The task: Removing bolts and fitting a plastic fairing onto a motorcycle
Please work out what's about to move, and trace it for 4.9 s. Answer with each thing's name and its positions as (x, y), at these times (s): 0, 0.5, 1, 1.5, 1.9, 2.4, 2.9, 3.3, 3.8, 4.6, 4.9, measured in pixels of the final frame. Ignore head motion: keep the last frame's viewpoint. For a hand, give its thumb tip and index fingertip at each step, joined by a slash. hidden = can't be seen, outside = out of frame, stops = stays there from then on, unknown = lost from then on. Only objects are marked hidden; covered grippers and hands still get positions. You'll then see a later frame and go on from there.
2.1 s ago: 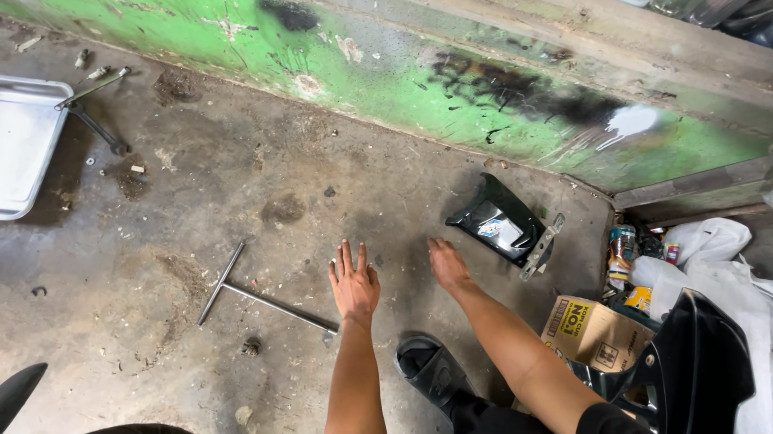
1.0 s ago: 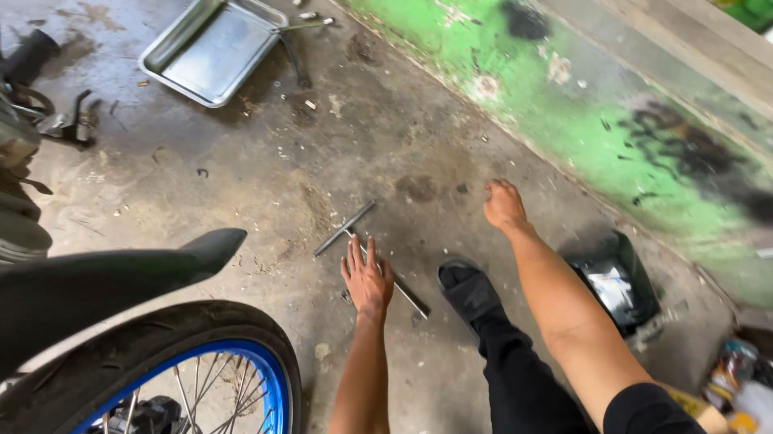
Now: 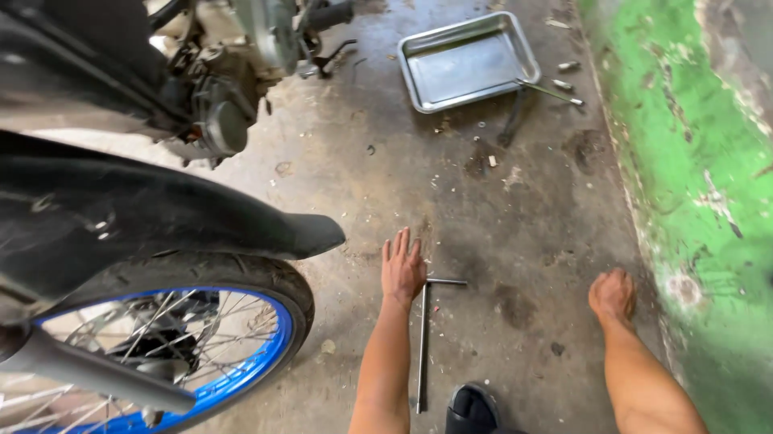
steel tray: (467, 61) (467, 61) (467, 61) (467, 61) (467, 61) (467, 61) (467, 61) (467, 61) (462, 75) (392, 89) (391, 92)
L-shaped socket wrench: (550, 92) (550, 92) (550, 92) (550, 92) (550, 92) (550, 92) (550, 92) (547, 95) (538, 112) (557, 133) (558, 130)
dark open-end wrench: (513, 117) (513, 117) (513, 117) (513, 117) (513, 117) (513, 117) (513, 117) (513, 117) (513, 126) (554, 124) (551, 116)
small silver bolt: hidden hidden hidden hidden (433, 128) (433, 128) (446, 110) (459, 46) (396, 46) stops
left hand: (419, 261)/(416, 239) (397, 241)/(391, 230) (425, 240)/(420, 226) (416, 205)/(410, 195) (425, 180)/(417, 165) (436, 151)/(435, 129) (444, 137)/(449, 129) (461, 109)/(455, 90) (444, 120)/(450, 105) (376, 140)/(380, 128) (373, 148)/(374, 133)
right hand: (605, 275)/(610, 277) (486, 205)/(493, 211) (487, 223)/(486, 225) (479, 153)/(473, 153) (485, 116)/(482, 115) (478, 88)/(469, 79) (546, 96)/(546, 79) (534, 97)/(539, 88) (522, 120)/(525, 96) (541, 138)/(545, 124) (503, 115)/(493, 100)

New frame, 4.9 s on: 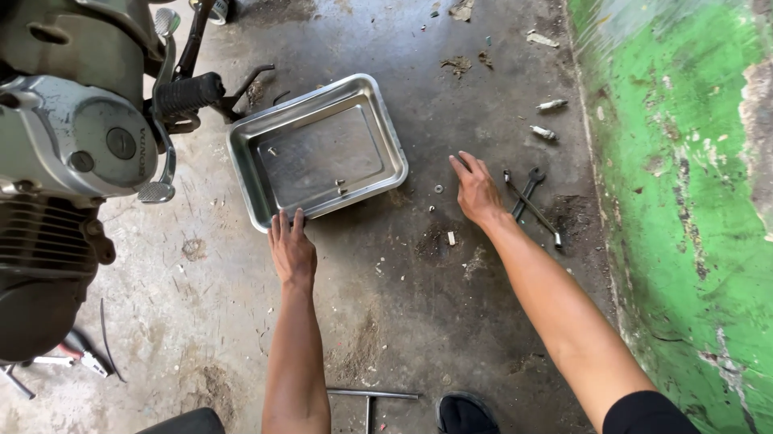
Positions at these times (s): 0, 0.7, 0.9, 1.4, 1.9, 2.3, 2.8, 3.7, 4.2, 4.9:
steel tray: (318, 153) (319, 154) (332, 152) (363, 152) (387, 144) stops
L-shaped socket wrench: (534, 211) (534, 211) (534, 211) (534, 211) (534, 211) (534, 211) (531, 213) (500, 150) (438, 142) (416, 138)
dark open-end wrench: (525, 197) (525, 197) (525, 197) (525, 197) (525, 197) (521, 198) (527, 196) (477, 149) (414, 151) (409, 150)
small metal nut: (438, 188) (435, 190) (435, 191) (453, 166) (392, 179) (392, 179) (392, 179) (392, 179) hidden hidden
left hand: (299, 229)/(300, 210) (307, 233)/(311, 214) (316, 236)/(319, 217) (346, 232)/(349, 212) (344, 233)/(332, 215) (342, 231)/(318, 217) (366, 224)/(349, 209) (362, 231)/(336, 202) (332, 244)/(303, 214) (336, 326)/(310, 287)
right hand: (464, 180)/(451, 160) (440, 195)/(439, 190) (441, 193)/(445, 187) (466, 157)/(470, 155) (446, 172)/(450, 168) (503, 203)/(524, 197) (518, 205)/(529, 203) (483, 158)/(475, 145) (424, 152)/(411, 145) (368, 216)/(361, 198)

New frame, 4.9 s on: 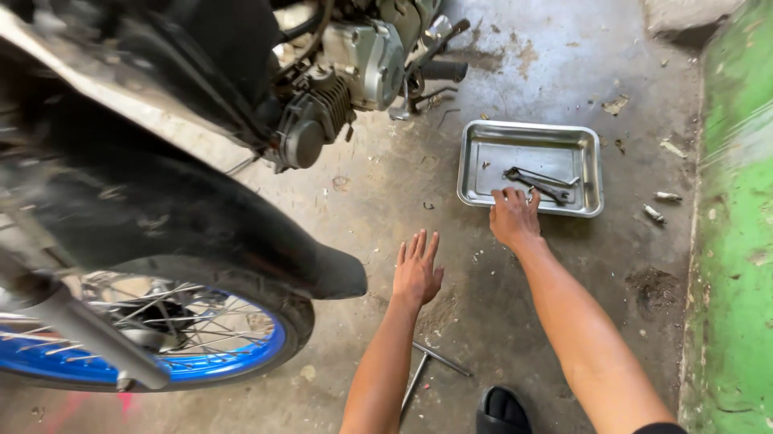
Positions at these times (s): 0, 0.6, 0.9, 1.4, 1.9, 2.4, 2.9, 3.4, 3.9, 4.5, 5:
motorcycle wheel with blue rim: (139, 323) (139, 323) (139, 323) (139, 323) (139, 323) (139, 323) (139, 323) (139, 323) (139, 323) (114, 352) (104, 411)
left hand: (441, 272)/(435, 234) (411, 346)/(411, 304) (401, 363)/(397, 319) (324, 394)/(309, 355) outside/(238, 401) (286, 416)/(286, 406) (258, 401)/(258, 395) (152, 414)/(145, 412) (122, 417)/(108, 420) outside outside
right hand: (494, 208)/(494, 194) (458, 299)/(464, 280) (432, 298)/(443, 280) (380, 338)/(389, 320) (359, 365)/(358, 355) (358, 394)/(356, 376) (307, 378)/(321, 366) (235, 337)/(250, 315) (212, 358)/(232, 308) (247, 293)/(260, 249) (247, 295)/(256, 273)

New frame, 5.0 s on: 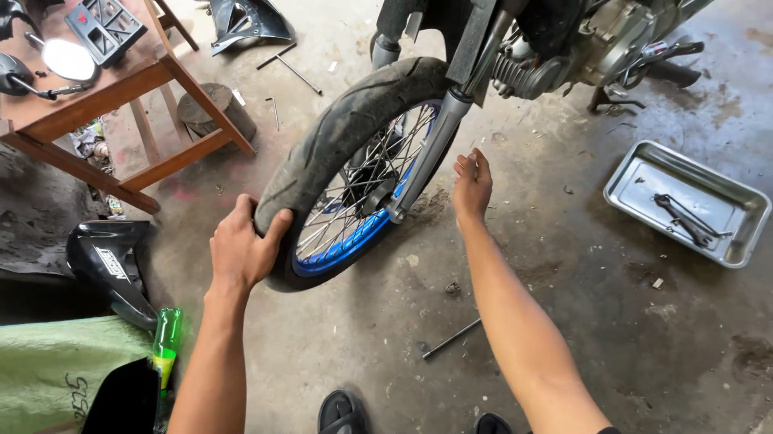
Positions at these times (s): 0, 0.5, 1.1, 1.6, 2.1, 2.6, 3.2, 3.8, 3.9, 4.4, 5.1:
motorcycle wheel with blue rim: (360, 178) (402, 201) (423, 205) (414, 205) (423, 200) stops
glossy black front fender: (111, 266) (111, 266) (111, 266) (111, 266) (111, 266) (111, 266) (111, 266) (107, 264) (102, 264) (103, 266) (109, 297)
left hand: (291, 213)/(261, 217) (417, 297)/(380, 282) (471, 278)/(417, 280) (379, 197)/(374, 212) (269, 315)/(269, 322) (192, 337)/(184, 339) (168, 303)/(137, 318) (159, 298)/(136, 320) (155, 292)/(135, 314) (164, 296)/(132, 317) (181, 329)/(131, 352)
right hand: (472, 157)/(474, 150) (496, 147)/(494, 142) (519, 123)/(519, 115) (416, 160)/(428, 135) (242, 255)/(253, 221) (279, 309)/(287, 287) (290, 309)/(295, 291) (290, 307)/(295, 294) (288, 307)/(292, 295) (282, 310)/(285, 297) (199, 318)/(197, 296)

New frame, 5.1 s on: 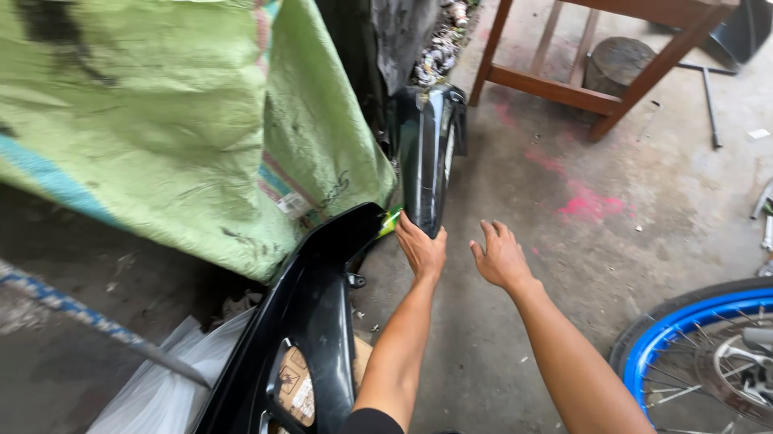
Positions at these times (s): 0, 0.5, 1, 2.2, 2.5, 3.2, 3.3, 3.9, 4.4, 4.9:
glossy black front fender: (426, 154) (459, 168) (548, 212) (624, 317) (732, 352) hidden hidden hidden hidden hidden
left hand: (442, 232)/(403, 211) (435, 261)/(403, 226) (486, 321)/(461, 273) (677, 186)/(659, 175) outside unknown
right hand: (474, 246)/(484, 225) (483, 193)/(512, 174) (651, 176)/(651, 170) outside outside unknown

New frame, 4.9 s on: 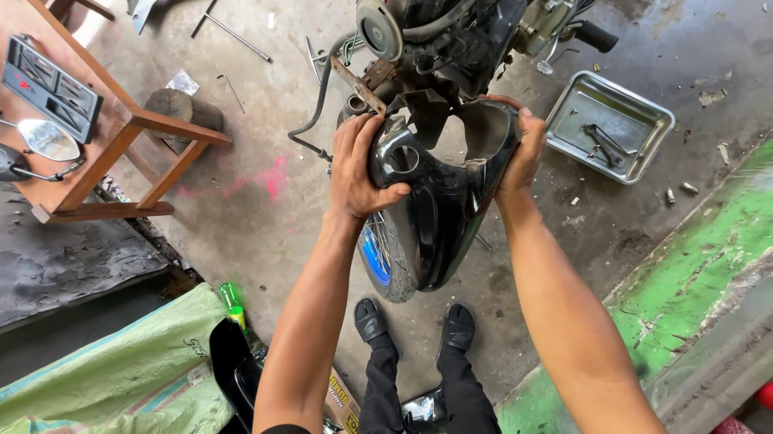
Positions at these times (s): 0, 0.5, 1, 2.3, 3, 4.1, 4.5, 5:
glossy black front fender: (443, 193) (444, 187) (445, 188) (439, 189) (407, 212) (312, 194) (293, 181) (283, 167)
left hand: (417, 195)/(382, 116) (420, 196)/(385, 117) (431, 185)/(383, 124) (421, 172)/(374, 118) (373, 193)/(353, 117) (245, 91)/(294, 87) (231, 63)/(290, 73) (249, 63)/(296, 75)
right hand: (525, 113)/(492, 95) (528, 110)/(495, 94) (528, 89)/(497, 79) (451, 234)/(445, 243) (421, 254)/(413, 262) (347, 252)/(320, 261) (319, 243)/(284, 249) (370, 193)/(401, 187)

